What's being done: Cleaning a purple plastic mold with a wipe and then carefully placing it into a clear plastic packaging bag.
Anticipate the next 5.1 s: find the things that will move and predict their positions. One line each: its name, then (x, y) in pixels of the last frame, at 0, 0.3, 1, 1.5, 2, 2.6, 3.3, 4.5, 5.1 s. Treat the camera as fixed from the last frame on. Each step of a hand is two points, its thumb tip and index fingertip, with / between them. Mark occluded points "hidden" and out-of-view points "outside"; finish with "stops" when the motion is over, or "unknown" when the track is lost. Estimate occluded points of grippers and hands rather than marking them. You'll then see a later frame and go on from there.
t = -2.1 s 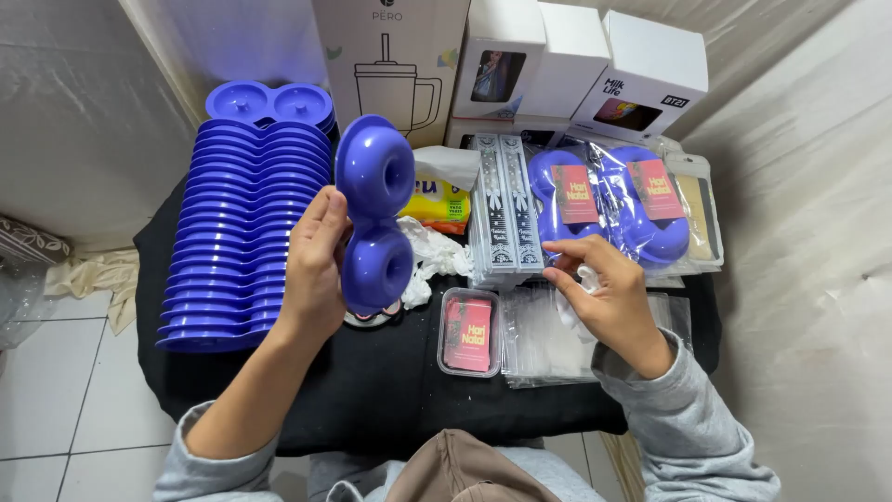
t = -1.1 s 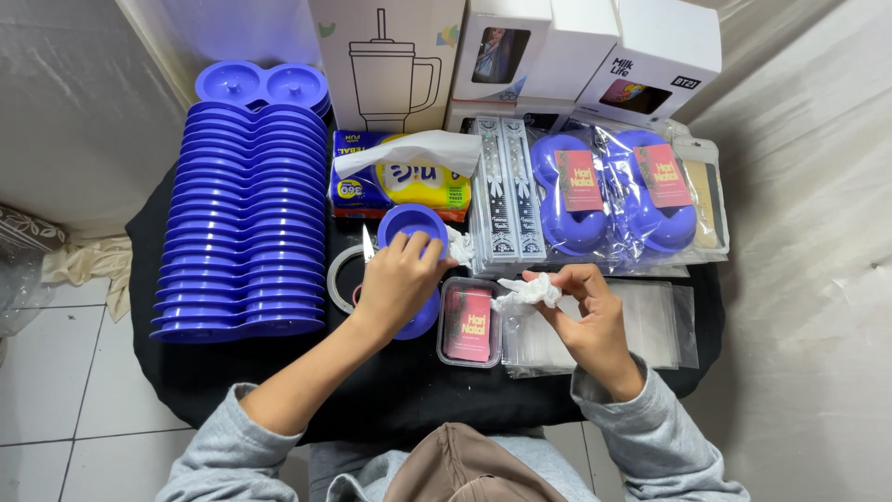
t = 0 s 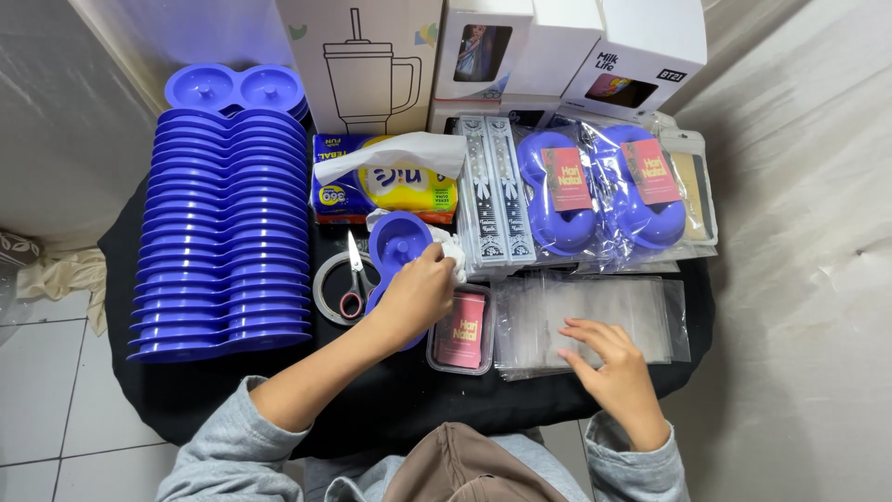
clear plastic packaging bag: (588, 318) (592, 324) (572, 331) (570, 351) (533, 284) (417, 302) (467, 240) (448, 249) (425, 210)
left hand: (441, 281)/(439, 285) (427, 293)/(437, 286) (497, 337)/(496, 309) (535, 300)/(538, 309) (482, 241)/(486, 218) (427, 265)/(442, 247) (430, 226)/(436, 243) (444, 229)/(448, 226) (421, 207)/(424, 210)
right hand: (560, 354)/(560, 332) (532, 368)/(539, 329) (583, 341)/(573, 328) (609, 327)/(608, 323) (576, 248)/(604, 193) (446, 255)/(441, 255) (529, 192)/(497, 189) (476, 223)/(465, 180) (471, 215)/(454, 190)

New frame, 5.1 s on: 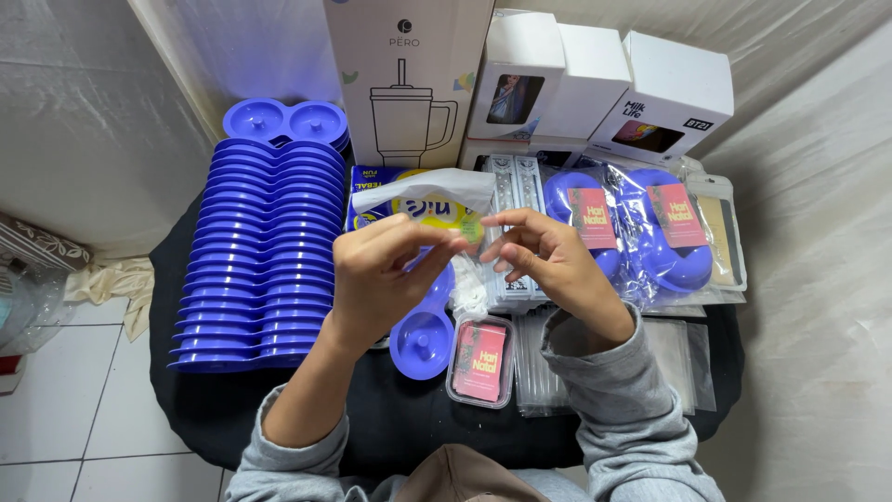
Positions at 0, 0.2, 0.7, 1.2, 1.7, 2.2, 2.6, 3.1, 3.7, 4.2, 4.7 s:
clear plastic packaging bag: (467, 244) (426, 251) (440, 273) (420, 321) (420, 324) (421, 324) (420, 322) (419, 321) (420, 321) (421, 314) (425, 310)
left hand: (454, 237)/(457, 240) (476, 294)/(483, 311) (460, 259)/(459, 250) (465, 259)/(475, 261) (462, 256)/(476, 259) (459, 255)/(472, 260) (458, 253)/(468, 259) (446, 245)/(459, 250) (445, 249)/(458, 251) (438, 243)/(447, 248) (430, 236)/(442, 238)
right hand: (498, 247)/(483, 222) (512, 226)/(476, 248) (490, 261)/(487, 245) (483, 256)/(482, 253) (486, 259)/(488, 263) (491, 264)/(493, 275) (494, 265)/(493, 263) (503, 263)/(499, 274) (493, 274)/(481, 289) (498, 278)/(499, 290) (509, 276)/(510, 285)

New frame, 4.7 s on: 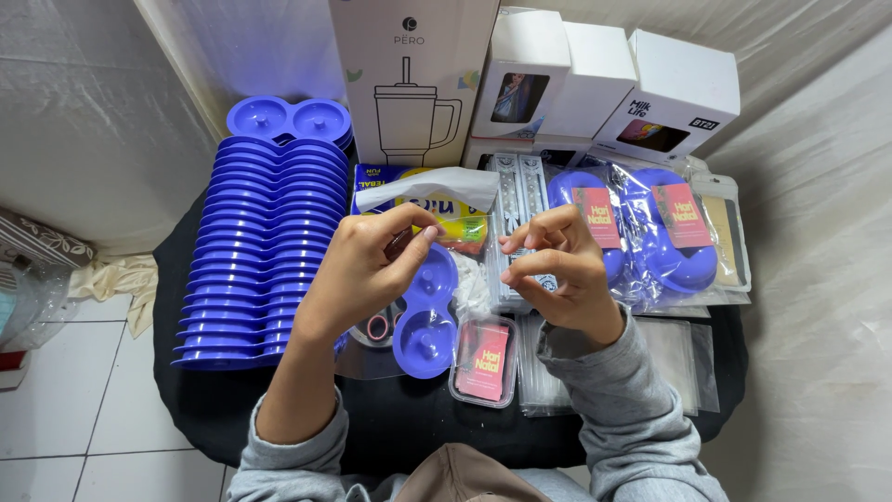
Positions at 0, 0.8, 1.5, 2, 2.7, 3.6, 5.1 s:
clear plastic packaging bag: (425, 307) (438, 300) (446, 285) (470, 226) (411, 186) (375, 137) (370, 135)
left hand: (431, 232)/(442, 234) (418, 231)/(429, 230) (433, 225)/(442, 206) (547, 327)/(542, 296) (491, 241)/(391, 167) (408, 179)/(375, 126) (401, 184)/(400, 132)
right hand: (510, 273)/(510, 282) (539, 244)/(536, 248) (517, 244)/(532, 179) (567, 204)/(583, 157) (577, 197)/(624, 148) (484, 252)/(487, 248) (440, 280)/(410, 241)

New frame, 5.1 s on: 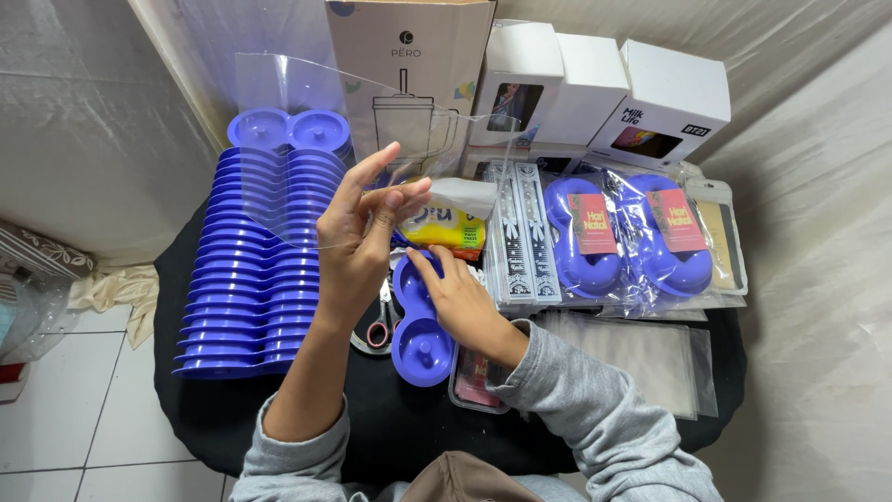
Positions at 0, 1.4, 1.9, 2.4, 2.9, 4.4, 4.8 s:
purple double-donut mold: (421, 317) (530, 187) (517, 184) (486, 190) (473, 190) (455, 188) (458, 192)
clear plastic packaging bag: (369, 146) (347, 143) (347, 150) (375, 143) (384, 139) (383, 151) (405, 160)
left hand: (399, 194)/(398, 143) (381, 193)/(374, 141) (393, 196)/(383, 144) (403, 194)/(388, 144) (417, 205)/(382, 136) (430, 217)/(418, 183) (444, 236)/(442, 213)
right hand: (439, 288)/(409, 249) (608, 200)/(617, 200) (597, 201)/(606, 200) (576, 212)/(577, 208) (560, 218)/(564, 217) (543, 224)/(546, 218) (547, 225)/(552, 222)

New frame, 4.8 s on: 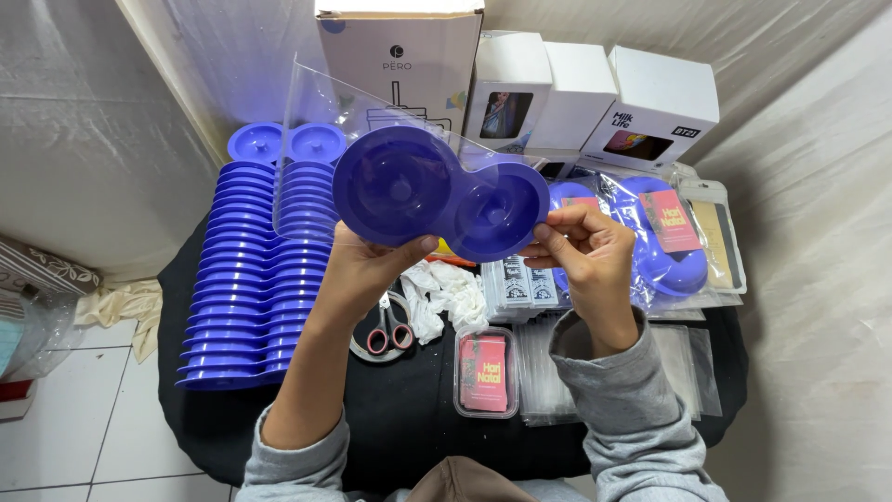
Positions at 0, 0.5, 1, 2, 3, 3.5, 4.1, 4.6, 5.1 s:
purple double-donut mold: (446, 197) (445, 199) (451, 184) (446, 189) (439, 197) (458, 198) (453, 209) (475, 281) (457, 338)
clear plastic packaging bag: (397, 167) (371, 161) (365, 132) (349, 133) (432, 190) (468, 198) (473, 206) (481, 275) (467, 321)
left hand: (437, 241)/(435, 218) (442, 251)/(436, 217) (361, 197)/(348, 149) (385, 208)/(319, 131) (464, 253)/(462, 233) (410, 244)/(400, 186) (370, 217)/(365, 178) (389, 312)/(412, 251) (493, 319)/(498, 273)
right hand: (539, 228)/(544, 224) (539, 229)/(545, 224) (545, 221)/(549, 217) (541, 224)/(543, 217) (536, 235)/(539, 229) (561, 225)/(563, 219) (586, 203)/(562, 204) (586, 216)/(573, 206) (507, 281)/(492, 275)

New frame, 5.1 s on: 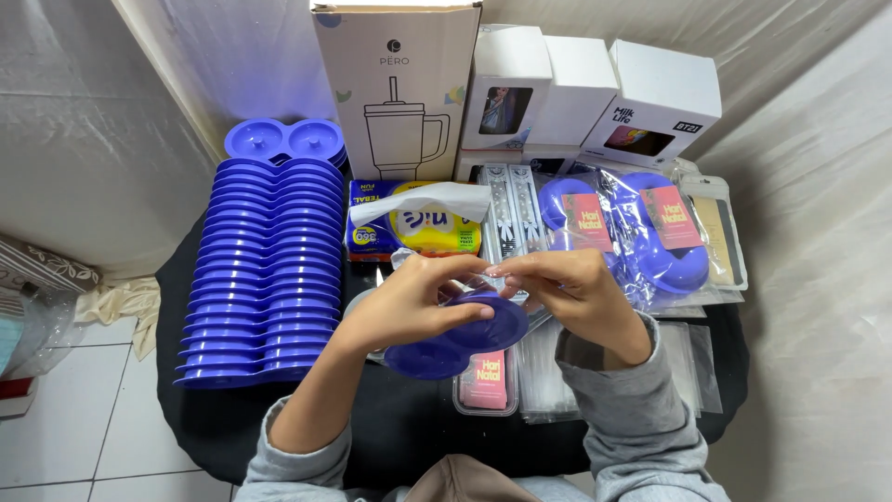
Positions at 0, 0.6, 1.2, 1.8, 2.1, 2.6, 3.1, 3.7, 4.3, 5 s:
purple double-donut mold: (457, 335) (473, 316) (501, 275) (610, 314) (600, 304) (434, 200) (343, 194) (351, 195) (344, 194) (344, 204)
clear plastic packaging bag: (467, 318) (478, 287) (522, 260) (635, 311) (629, 299) (468, 185) (381, 179) (384, 185) (377, 182) (381, 195)
pink Hari Natal card: (484, 378) (484, 378) (484, 378) (484, 378) (484, 378) (484, 378) (484, 378) (479, 376) (488, 361) (594, 206)
left hand: (493, 316)/(498, 269) (474, 266)/(472, 225) (416, 218)/(460, 210) (522, 319)/(508, 354) (523, 310)/(542, 275) (363, 238)/(369, 188) (266, 235)/(259, 180) (275, 235)/(270, 188) (268, 232)/(263, 181) (256, 240)/(257, 183)
right hand: (506, 277)/(492, 272) (563, 228)/(549, 182) (601, 203)/(577, 201) (693, 211)/(697, 212) (697, 219)/(700, 219) (768, 203)/(680, 140) (556, 305)/(551, 295) (511, 362)/(468, 346) (510, 348)/(512, 343) (634, 190)/(635, 184)

